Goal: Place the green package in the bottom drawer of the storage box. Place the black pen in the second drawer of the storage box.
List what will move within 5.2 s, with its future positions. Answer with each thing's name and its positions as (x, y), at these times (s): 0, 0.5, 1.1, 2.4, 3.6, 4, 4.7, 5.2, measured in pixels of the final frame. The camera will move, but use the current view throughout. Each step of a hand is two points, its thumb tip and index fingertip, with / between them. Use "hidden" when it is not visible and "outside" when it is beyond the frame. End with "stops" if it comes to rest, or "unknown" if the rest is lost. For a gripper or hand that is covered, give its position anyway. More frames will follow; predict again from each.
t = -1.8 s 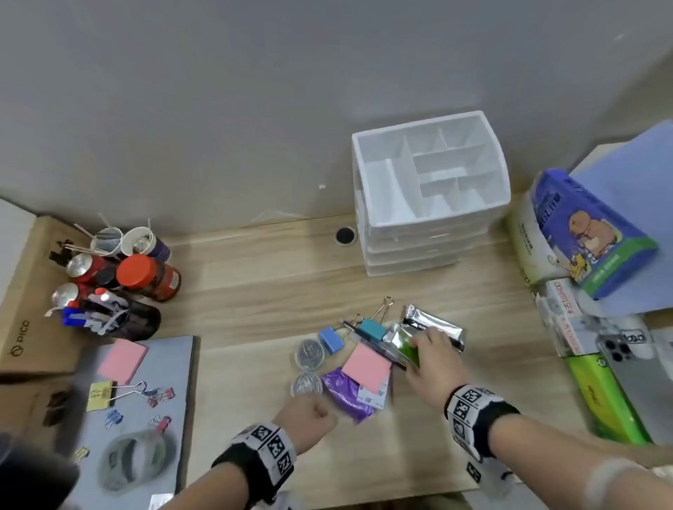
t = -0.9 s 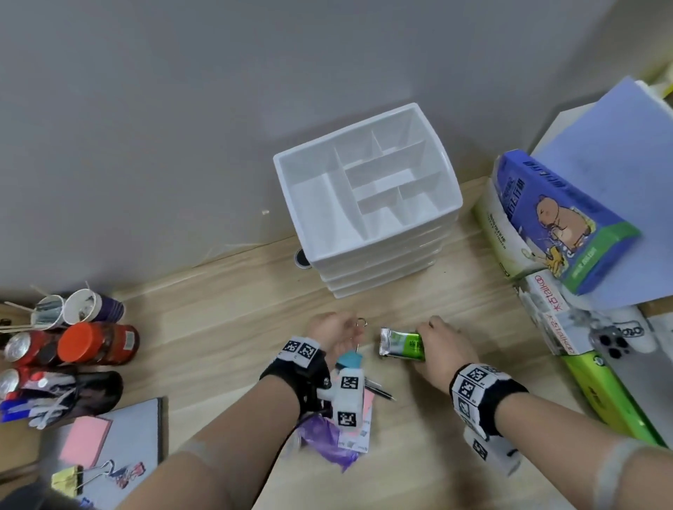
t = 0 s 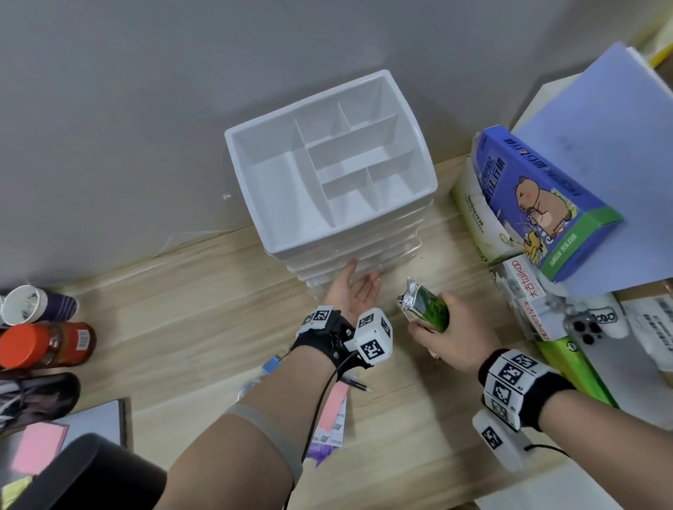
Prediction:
green and silver package: (425, 305) (371, 282) (362, 290) hidden hidden hidden hidden hidden
black pens: (355, 384) hidden hidden (312, 368) (424, 262) (409, 241) (443, 306) (321, 303)
clear plastic drawer: (365, 268) (339, 292) stops
clear plastic drawer: (359, 254) (359, 254) (359, 254) (359, 254) (359, 254) (353, 256) (366, 288) (366, 288)
left hand: (363, 263)/(360, 268) (366, 309)/(366, 313) (359, 317)/(370, 322) (291, 340)/(293, 343) (322, 270)/(290, 292) (263, 227)/(256, 232) (284, 225)/(269, 240) (285, 226)/(274, 229)
right hand: (411, 329)/(431, 322) (386, 287)/(377, 267) (379, 295)/(367, 272) (343, 382)/(347, 367) (394, 288)/(395, 298) (358, 258)/(368, 260) (422, 298)/(420, 314) (362, 287)/(364, 281)

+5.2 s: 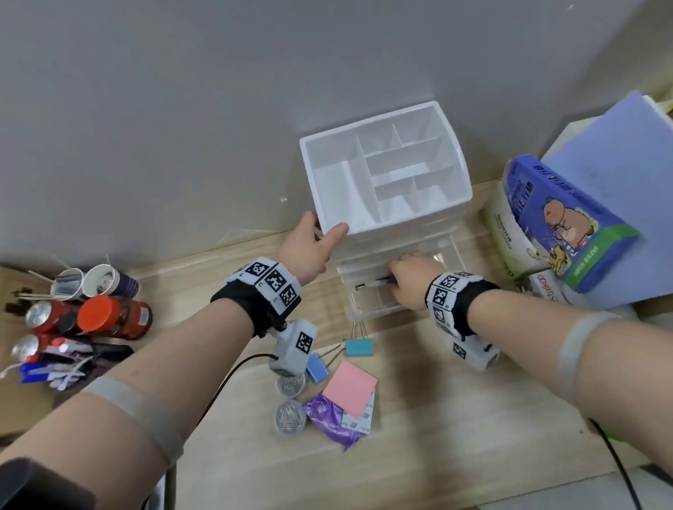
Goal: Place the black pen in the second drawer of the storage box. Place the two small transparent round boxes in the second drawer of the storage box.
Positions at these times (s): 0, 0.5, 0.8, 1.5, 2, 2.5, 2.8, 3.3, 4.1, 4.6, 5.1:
black pens: (379, 281) (394, 278) (394, 278) hidden hidden hidden hidden hidden hidden hidden hidden
small transparent round box: (290, 384) (290, 384) (290, 384) (290, 384) (290, 384) (283, 385) (278, 384) hidden hidden (422, 238) hidden
small transparent round box: (290, 417) (290, 417) (290, 417) (290, 417) (290, 417) (290, 417) (288, 422) (275, 378) (392, 264) (385, 251) hidden
clear plastic drawer: (400, 286) (400, 286) (405, 267) (387, 256) stops
clear plastic drawer: (402, 238) (402, 238) (402, 238) (396, 242) (409, 274) (406, 272) (406, 272) (406, 272) (406, 272) (406, 272) (394, 243)
left hand: (344, 223)/(330, 227) (344, 222)/(331, 223) (342, 222)/(335, 220) (342, 220)/(334, 213) (345, 221)/(328, 218) (277, 416)/(263, 382) (275, 436)/(267, 441) (237, 376)/(246, 368) (358, 260)/(322, 189) (321, 193)/(324, 174) (320, 194)/(322, 166)
right hand: (398, 287)/(399, 283) (408, 338)/(401, 333) (406, 305)/(393, 287) (390, 252)/(389, 239) (401, 317)/(394, 311) (316, 401)/(283, 369) (302, 427)/(281, 401) (272, 414)/(279, 368) (387, 282)/(410, 248) (397, 311)/(399, 295) (385, 279)/(390, 255)

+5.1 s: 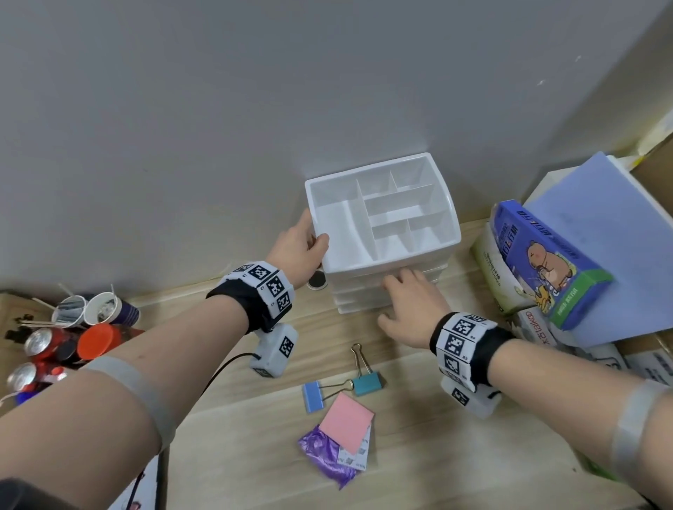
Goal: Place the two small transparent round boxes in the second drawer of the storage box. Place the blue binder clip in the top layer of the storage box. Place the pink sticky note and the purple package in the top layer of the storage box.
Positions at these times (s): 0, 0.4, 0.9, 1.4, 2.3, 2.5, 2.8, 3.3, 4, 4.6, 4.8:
blue binder clip: (313, 395) (313, 395) (315, 392) (311, 372) (389, 191) (390, 181) (392, 195) (384, 212) stops
teal binder clip: (367, 384) (362, 384) (363, 378) (332, 376) (398, 213) (406, 198) (410, 209) (404, 211) (412, 210) stops
pink sticky note pad: (347, 422) (347, 422) (347, 422) (347, 422) (347, 422) (347, 422) (347, 422) (347, 422) (342, 438) (347, 336) (335, 237)
left hand: (322, 233)/(324, 207) (315, 357)/(308, 331) (312, 406)/(309, 379) (310, 369)/(318, 369) (403, 194)/(390, 200) (404, 187)/(391, 189) (403, 204)/(384, 206) (387, 214)/(382, 217) (319, 432)/(302, 407) (330, 338)/(339, 333) (316, 237)/(315, 240)
right hand: (381, 314)/(387, 290) (357, 377)/(370, 357) (348, 388)/(364, 384) (319, 401)/(323, 370) (395, 159)/(391, 162) (398, 152)/(395, 156) (401, 174)/(398, 174) (413, 190)/(405, 174) (372, 460)/(330, 414) (347, 357)/(349, 328) (367, 332)/(368, 308)

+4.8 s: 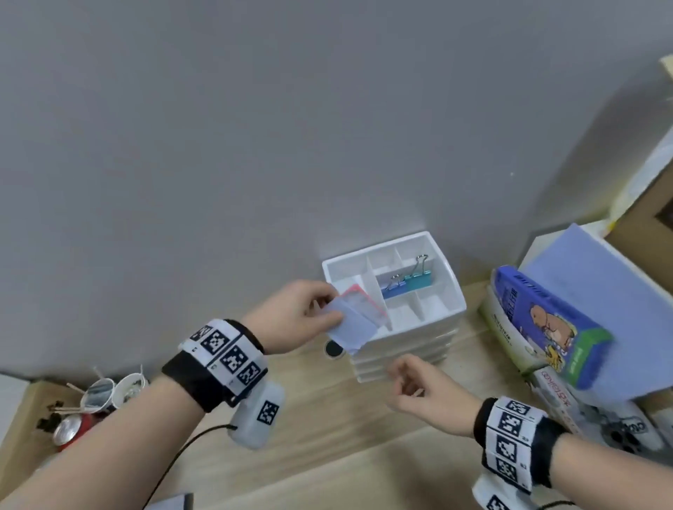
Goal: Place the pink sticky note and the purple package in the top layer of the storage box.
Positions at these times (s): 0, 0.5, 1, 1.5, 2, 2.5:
pink sticky note pad: (354, 318) (361, 308) (364, 304) (366, 303) (368, 308) (369, 308)
purple package: outside outside outside (408, 397) (381, 238) (380, 254)
left hand: (337, 318)/(337, 320) (350, 302)/(348, 295) (354, 317)/(350, 299) (357, 315)/(357, 298) stops
right hand: (390, 404)/(388, 379) (403, 477)/(389, 448) outside/(355, 505) (401, 409)/(393, 380) (384, 238)/(385, 221) (379, 258)/(395, 259)

